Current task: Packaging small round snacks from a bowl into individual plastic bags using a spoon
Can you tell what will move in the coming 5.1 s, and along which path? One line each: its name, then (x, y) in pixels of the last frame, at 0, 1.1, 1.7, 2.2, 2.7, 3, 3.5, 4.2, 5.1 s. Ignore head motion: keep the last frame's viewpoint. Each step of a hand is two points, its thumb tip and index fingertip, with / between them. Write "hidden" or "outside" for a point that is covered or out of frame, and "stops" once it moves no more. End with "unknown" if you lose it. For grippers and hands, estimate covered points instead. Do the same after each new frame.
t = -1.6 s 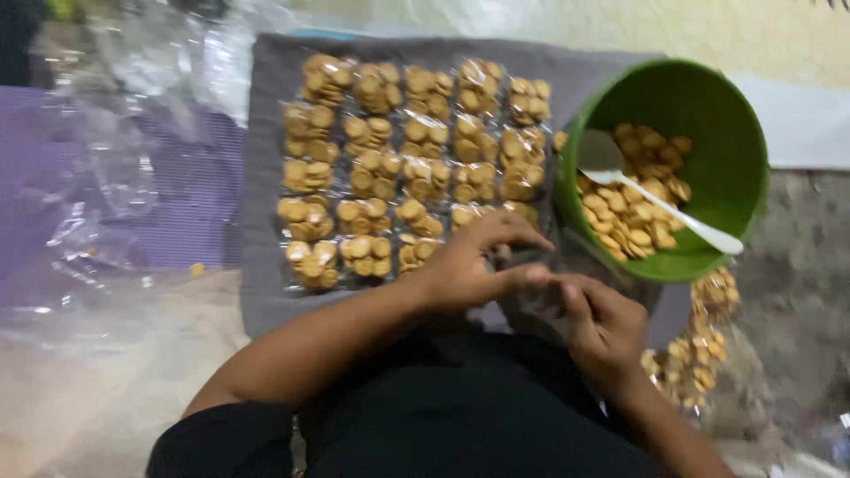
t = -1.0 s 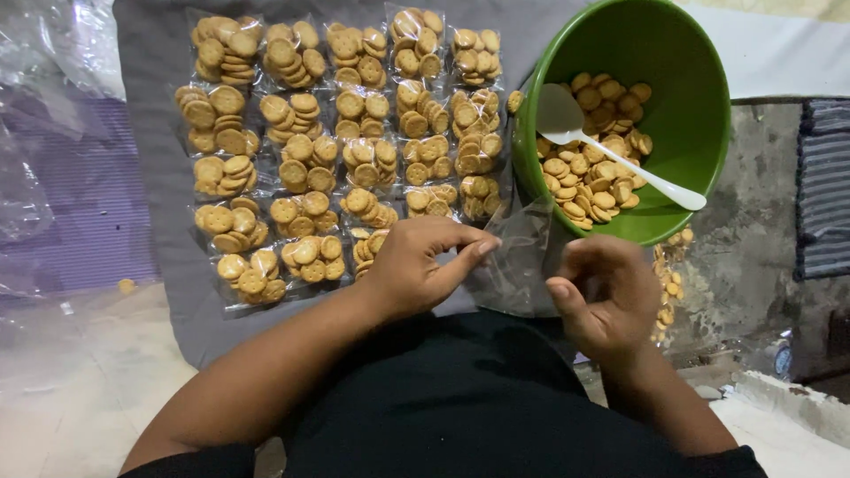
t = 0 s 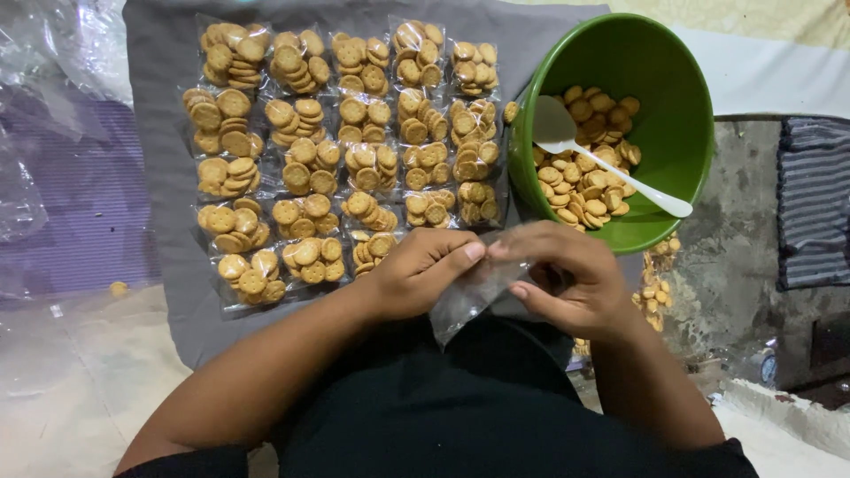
white plastic spoon: (602, 162) (602, 162) (602, 162) (602, 162) (602, 162) (596, 155) (622, 120) (608, 174) (642, 182)
small clear plastic snack bag: (471, 292) (481, 227) (498, 249) (487, 243) (496, 250) (497, 253) (489, 253) (480, 224) (477, 219)
left hand: (477, 243)/(478, 279) (463, 236)/(484, 183) (478, 248)/(481, 214) (472, 251)/(475, 209) (482, 249)/(481, 212) (491, 256)/(479, 215) (500, 270)/(479, 219) (486, 246)/(459, 190) (486, 248)/(460, 182)
right hand: (505, 288)/(496, 254) (520, 286)/(493, 237) (597, 273)/(580, 255) unknown

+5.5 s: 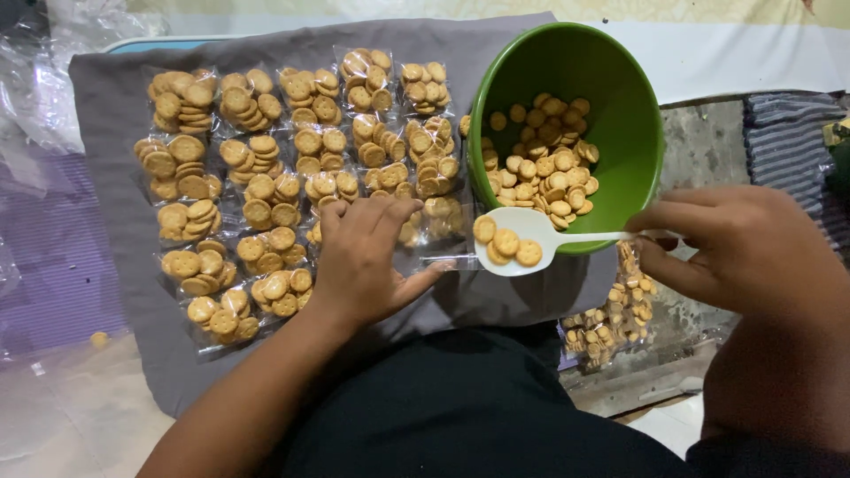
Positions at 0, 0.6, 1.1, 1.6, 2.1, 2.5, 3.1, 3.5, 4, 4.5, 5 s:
white plastic spoon: (568, 239) (542, 237) (531, 219) (628, 141) (557, 159) (567, 171) (556, 195) (559, 178) (584, 145) (549, 161) (566, 169)
small clear plastic snack bag: (433, 239) (429, 249) (423, 250) (420, 236) (416, 227) (419, 231) (422, 238) (420, 240) (423, 251) (426, 255) (427, 249)
left hand: (448, 267)/(418, 206) (442, 271)/(423, 214) (434, 269)/(426, 216) (437, 264)/(425, 220) (425, 243)/(414, 209) (439, 257)/(420, 217) (444, 262)/(424, 223) (438, 259)/(425, 223) (447, 283)/(433, 234) (447, 292)/(417, 251) (441, 280)/(419, 251)
right hand: (634, 248)/(633, 235) (610, 243)/(614, 231) (598, 233)/(620, 231) (690, 164)/(691, 153) (601, 171)/(607, 163) (622, 188)/(616, 176) (618, 215)/(624, 207) (631, 198)/(636, 200) (635, 164)/(638, 165) (593, 171)/(591, 168) (619, 187)/(612, 179)

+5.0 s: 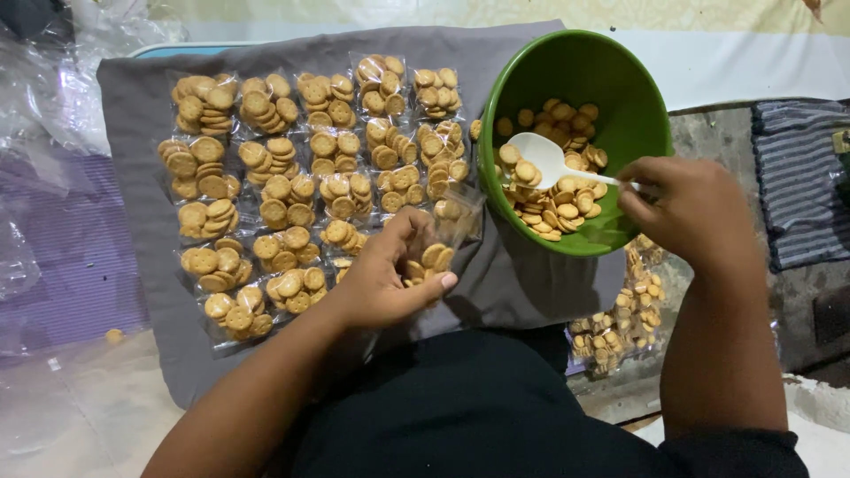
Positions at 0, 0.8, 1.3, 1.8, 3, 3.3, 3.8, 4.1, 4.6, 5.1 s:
white plastic spoon: (574, 173) (586, 197) (567, 208) (573, 196) (566, 199) (620, 147) (552, 180) (567, 184) stops
small clear plastic snack bag: (437, 248) (441, 260) (439, 267) (440, 266) (443, 259) (458, 255) (454, 257) (434, 241) (438, 240) (448, 254)
left hand: (451, 279)/(429, 251) (452, 287)/(458, 233) (455, 293)/(464, 239) (457, 295)/(465, 237) (454, 290)/(465, 236) (448, 280)/(472, 227) (455, 274)/(463, 230) (443, 250)/(444, 209) (450, 262)/(454, 213) (457, 285)/(467, 235)
right hand: (626, 191)/(620, 183) (661, 200)/(661, 189) (642, 196)/(646, 197) (650, 174)/(651, 183) (662, 180)/(655, 190) (685, 158)/(683, 151) (594, 196)/(591, 179) (476, 314)/(469, 297) (483, 308)/(477, 293) (498, 252)/(499, 228)

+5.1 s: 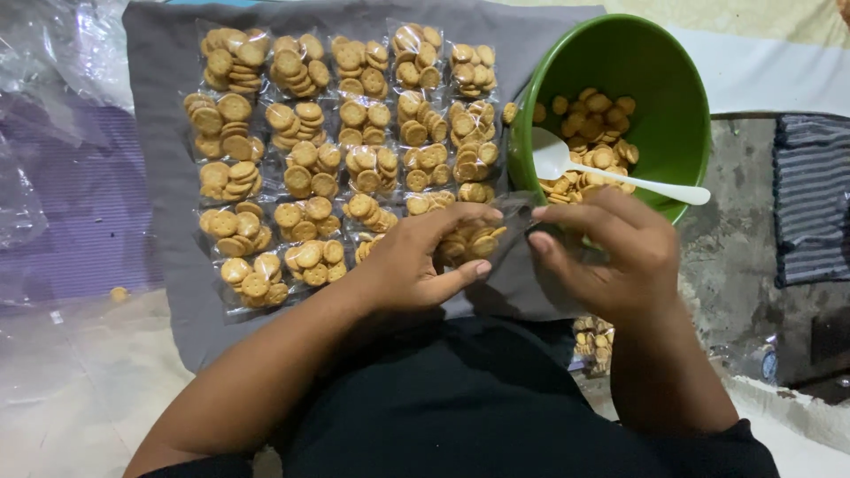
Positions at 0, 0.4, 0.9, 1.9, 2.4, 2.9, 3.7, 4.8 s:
small clear plastic snack bag: (478, 236) (469, 235) (466, 231) (471, 250) (471, 262) (485, 257) (471, 236) (438, 248)
left hand: (484, 269)/(498, 219) (484, 258)/(493, 208) (483, 263)/(485, 188) (468, 220)/(488, 210) (475, 225)/(495, 205) (482, 249)/(493, 244) (456, 202)/(481, 182) (438, 213)/(433, 159)
right hand: (532, 238)/(537, 214) (515, 249)/(520, 242) (497, 239)/(504, 214) (498, 222)/(481, 235) (498, 234)/(488, 231) (505, 255)/(495, 231) (488, 263)/(478, 247) (442, 265)/(446, 250)

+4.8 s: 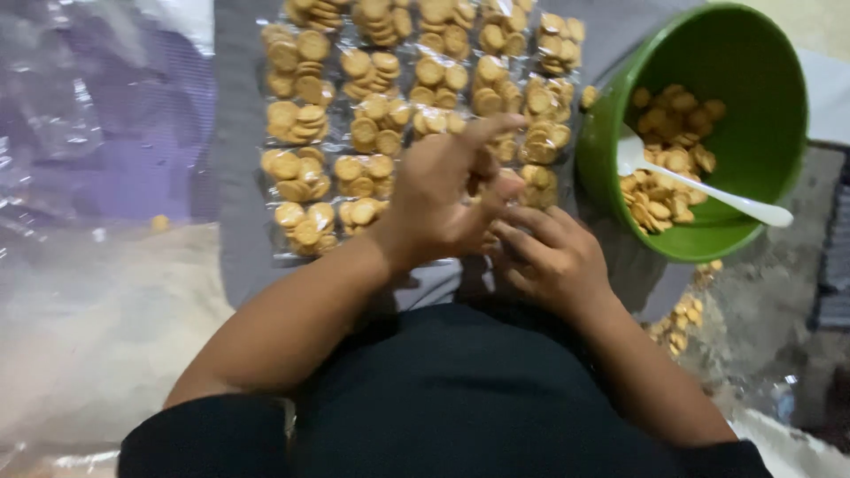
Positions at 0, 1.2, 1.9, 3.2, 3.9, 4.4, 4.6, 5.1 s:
small clear plastic snack bag: hidden outside (574, 231) (597, 162) (529, 218) (526, 240) (524, 246) (518, 264)
left hand: (520, 185)/(524, 127) outside/(12, 26) (551, 192)/(558, 195) (548, 234)/(542, 203) (533, 211)/(531, 215) (538, 221)/(557, 211) (539, 225)/(555, 223) (523, 306)/(542, 253)
right hand: (492, 243)/(500, 229) (522, 266)/(525, 239) (563, 259)/(565, 251) (582, 241)/(577, 218) (550, 233)/(562, 190) (536, 248)/(539, 244) (515, 268)/(525, 240) (532, 299)/(499, 264)

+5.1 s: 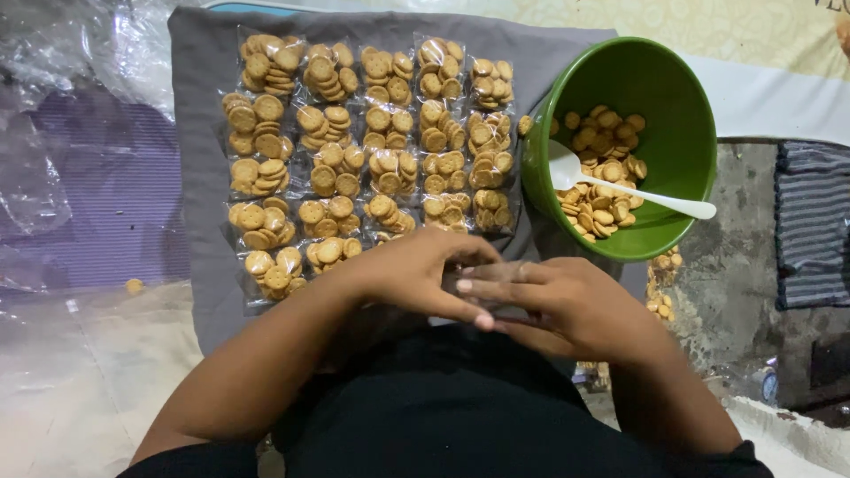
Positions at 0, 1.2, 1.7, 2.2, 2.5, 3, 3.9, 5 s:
white plastic spoon: (619, 189) (674, 128) (597, 174) (628, 175) (632, 174) (620, 188) (569, 204) (591, 164)
small clear plastic snack bag: (475, 283) (484, 255) (480, 247) (479, 230) (478, 228) (479, 232) (477, 245) (468, 254)
left hand: (487, 320)/(499, 270) (488, 302)/(499, 267) (487, 293)/(498, 255) (490, 272)/(497, 236) (491, 269)/(497, 232) (492, 274)/(496, 233) (491, 284)/(499, 233) (492, 290)/(506, 240)
right hand: (491, 312)/(456, 285) (699, 144)/(709, 147) (629, 183)/(635, 173) (669, 187)/(679, 189) (675, 187)/(684, 189) (677, 201)/(682, 191) (624, 204)/(655, 226) (621, 169)/(628, 160)

